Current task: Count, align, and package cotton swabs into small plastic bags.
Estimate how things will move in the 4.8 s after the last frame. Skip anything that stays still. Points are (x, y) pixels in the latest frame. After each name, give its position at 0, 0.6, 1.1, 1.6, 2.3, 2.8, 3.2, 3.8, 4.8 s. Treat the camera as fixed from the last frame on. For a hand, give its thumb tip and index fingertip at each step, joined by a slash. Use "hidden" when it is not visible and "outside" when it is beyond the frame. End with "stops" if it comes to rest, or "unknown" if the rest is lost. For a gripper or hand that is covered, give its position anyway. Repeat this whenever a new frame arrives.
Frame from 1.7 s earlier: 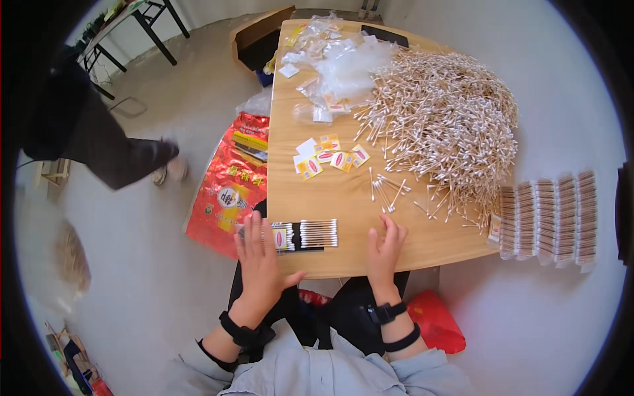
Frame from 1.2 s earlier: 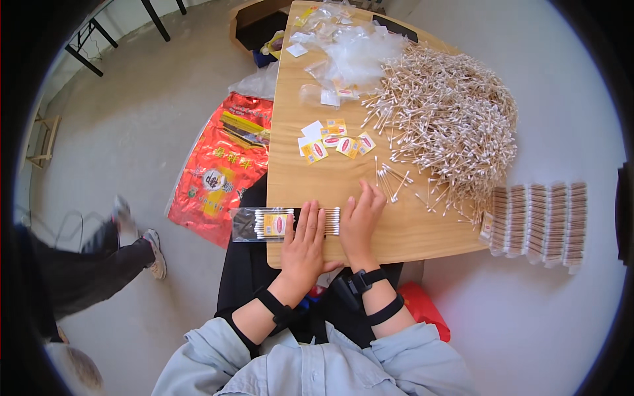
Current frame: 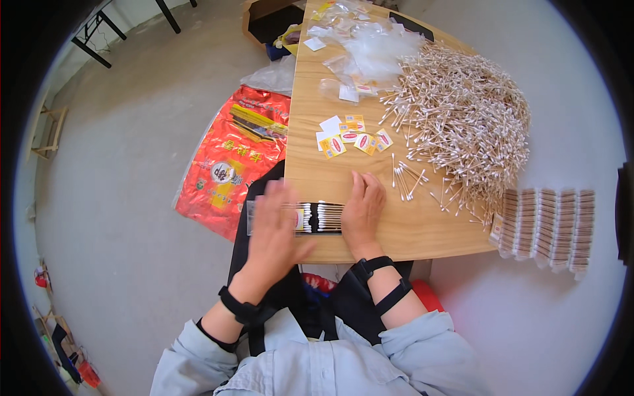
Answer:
clear labeled bag of cotton swabs: (299, 218) (299, 218) (286, 217) (288, 218) (290, 217) (290, 218) (288, 220) (289, 218) (279, 217)
row of cotton swabs: (330, 218) (330, 217) (328, 217) (321, 216) (316, 216) (315, 217) hidden hidden hidden
left hand: (311, 243)/(294, 191) (285, 219)/(257, 184) (265, 199)/(270, 206) (267, 199)/(270, 205) (266, 200)/(269, 207) (266, 200)/(270, 209) (269, 201)/(271, 210) (261, 195)/(270, 204) (354, 231)/(356, 203)
right hand: (354, 191)/(356, 172) (352, 191)/(354, 172) (354, 191)/(352, 171) (343, 190)/(345, 170) (335, 193)/(342, 172) (327, 207)/(333, 188) (309, 207)/(316, 186) (328, 202)/(330, 182) (395, 189)/(402, 183)

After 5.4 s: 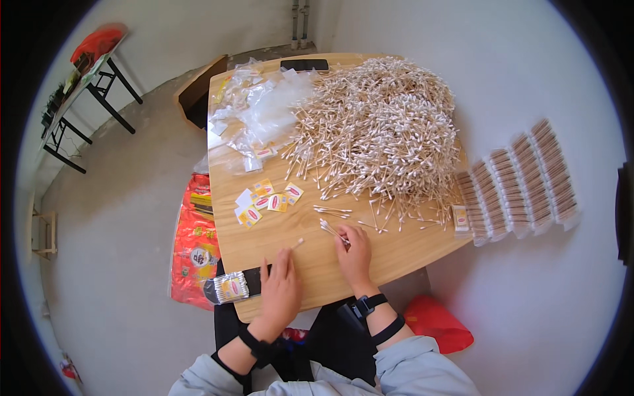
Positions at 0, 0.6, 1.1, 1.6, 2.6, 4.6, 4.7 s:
row of cotton swabs: (334, 232) (327, 247) (326, 244) (320, 246) (318, 252) (331, 262) (331, 263)
left hand: (296, 281)/(288, 253) (342, 277)/(322, 239) (343, 273)/(316, 230) (340, 295)/(314, 255) (331, 305)/(322, 270) (343, 289)/(327, 250) (343, 289)/(327, 250)
right hand: (338, 238)/(337, 231) (337, 220)/(338, 214) (329, 232)/(331, 230) (327, 239)/(330, 226) (332, 256)/(334, 251) (353, 237)/(354, 232) (347, 240)/(349, 235)

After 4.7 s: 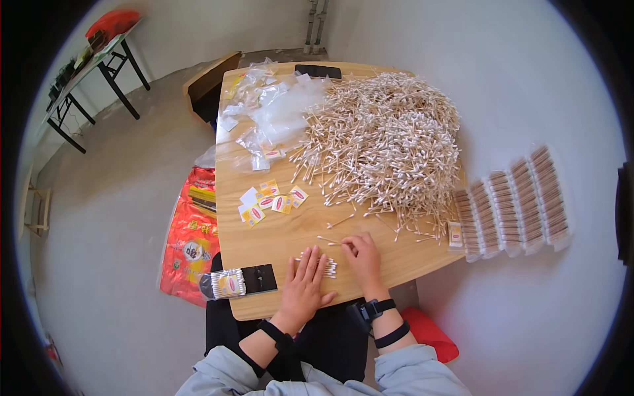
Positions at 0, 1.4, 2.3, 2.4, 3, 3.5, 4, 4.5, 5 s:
left hand: (336, 294)/(323, 255) (337, 293)/(324, 255) (336, 294)/(324, 255) (335, 294)/(324, 254) (336, 293)/(325, 255) (332, 291)/(311, 245) (330, 293)/(308, 246) unknown
right hand: (344, 247)/(345, 242) (327, 245)/(327, 241) (350, 238)/(352, 232) (371, 237)/(375, 232) (348, 214)/(354, 208) (354, 243)/(348, 231) (343, 238)/(343, 227) (330, 245)/(333, 240) (332, 250)/(324, 239)

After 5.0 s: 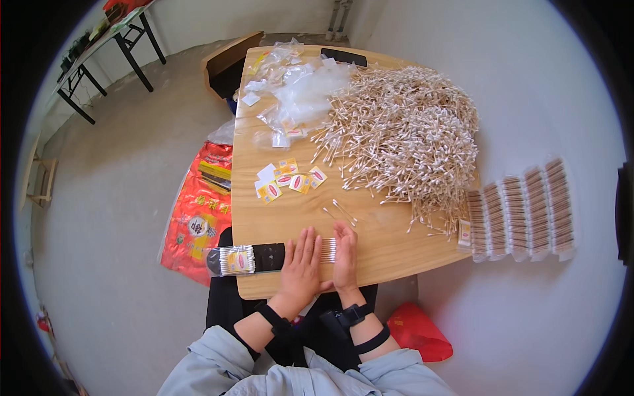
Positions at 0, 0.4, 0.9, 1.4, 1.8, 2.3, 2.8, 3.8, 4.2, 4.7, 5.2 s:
row of cotton swabs: (327, 250) (305, 256) (304, 256) (295, 254) (290, 254) (292, 255) (286, 256) (274, 258) (275, 256) (271, 257) (261, 258)
left hand: (331, 282)/(316, 236) (314, 289)/(294, 243) (316, 289)/(295, 244) (308, 281)/(281, 241) (297, 276)/(278, 240) (307, 281)/(283, 242) (305, 282)/(282, 243) (218, 248)/(218, 247) (225, 243)/(232, 256) stops
right hand: (346, 235)/(337, 223) (342, 235)/(346, 226) (316, 238)/(313, 232) (311, 236)/(313, 223) (303, 232)/(303, 218) (303, 233)/(312, 212) (295, 232)/(301, 211) (295, 230)/(295, 210) (297, 230)/(297, 210) (289, 231)/(290, 210) (270, 233)/(269, 213)

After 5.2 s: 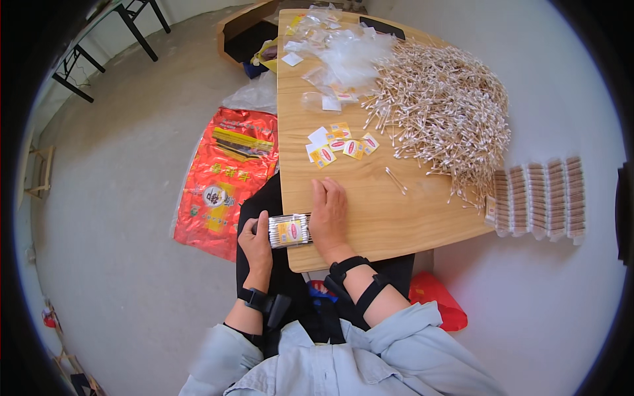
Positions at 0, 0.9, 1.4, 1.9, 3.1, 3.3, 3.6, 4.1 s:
small loose bunch of cotton swabs: hidden hidden hidden hidden hidden hidden (407, 145) (381, 189)
left hand: (263, 213)/(268, 225) (266, 212)/(270, 227) (265, 211)/(272, 224) (267, 214)/(272, 228) (292, 226)/(269, 205) (367, 238)/(367, 203) (376, 243)/(377, 214) (377, 244)/(372, 207)
right hand: (316, 200)/(317, 180) (319, 200)/(319, 179) (330, 215)/(330, 198) (314, 218)/(316, 198) (393, 193)/(406, 180) (376, 202)/(379, 191) (392, 155)/(399, 145) (385, 207)/(382, 205)

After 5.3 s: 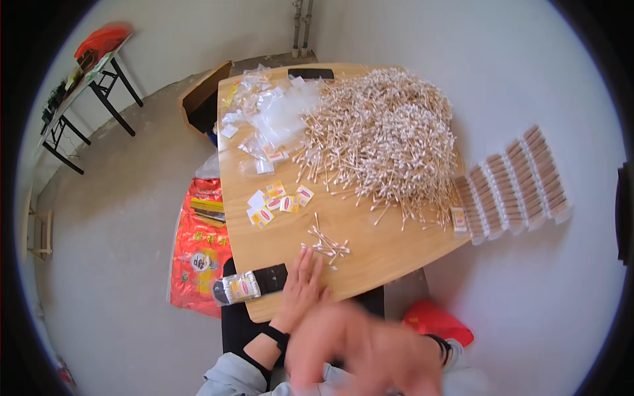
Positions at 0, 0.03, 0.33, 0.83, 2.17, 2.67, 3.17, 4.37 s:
right hand: (344, 346)/(310, 331) outside unknown

